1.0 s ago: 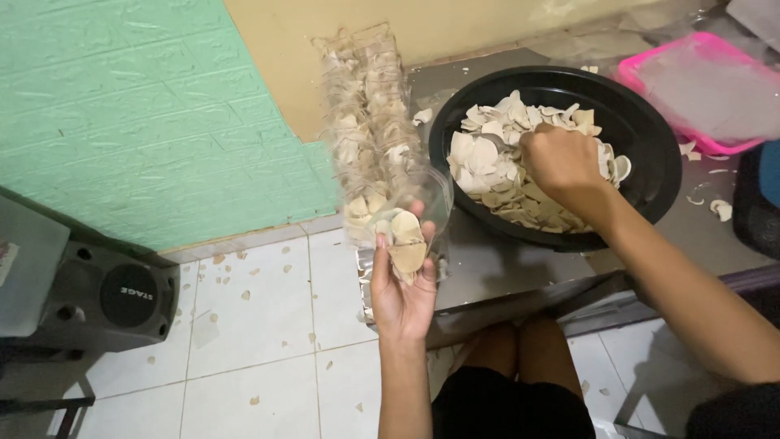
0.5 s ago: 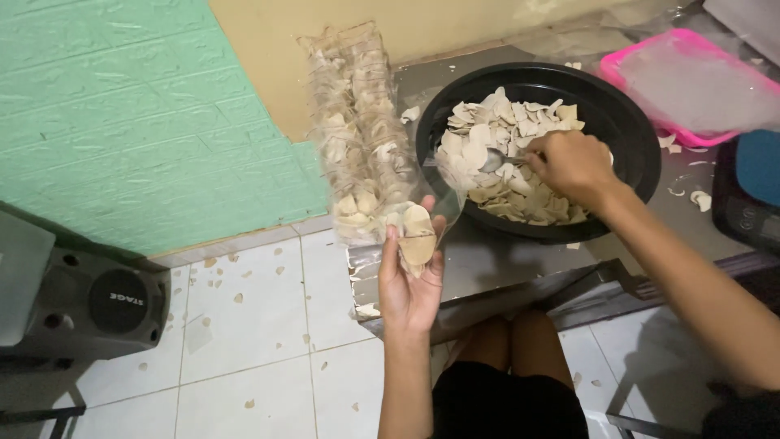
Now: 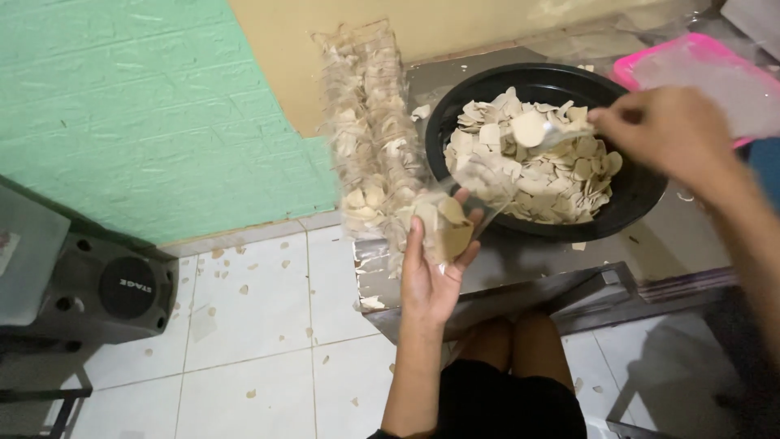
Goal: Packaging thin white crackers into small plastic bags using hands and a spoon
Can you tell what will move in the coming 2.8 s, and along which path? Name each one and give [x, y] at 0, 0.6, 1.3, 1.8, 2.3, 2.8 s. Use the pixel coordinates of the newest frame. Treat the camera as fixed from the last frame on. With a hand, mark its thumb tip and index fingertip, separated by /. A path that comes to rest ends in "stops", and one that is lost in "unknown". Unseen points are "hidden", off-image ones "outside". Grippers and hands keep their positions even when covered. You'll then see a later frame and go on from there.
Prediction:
small clear plastic bag of crackers: [453, 217] [448, 215] [502, 226] [537, 283] [383, 302] [354, 246]
metal spoon: [565, 133] [591, 117] [560, 161] [539, 191] stops
left hand: [416, 219]/[450, 196] [400, 226]/[436, 202] [493, 242]/[497, 213] [530, 334]/[510, 262] [385, 319]/[366, 303] [354, 258]/[339, 238]
right hand: [586, 114]/[601, 127] [619, 120]/[631, 116] [530, 223]/[532, 219] [581, 257]/[564, 257] [526, 289]/[514, 281] [539, 291]/[527, 284]

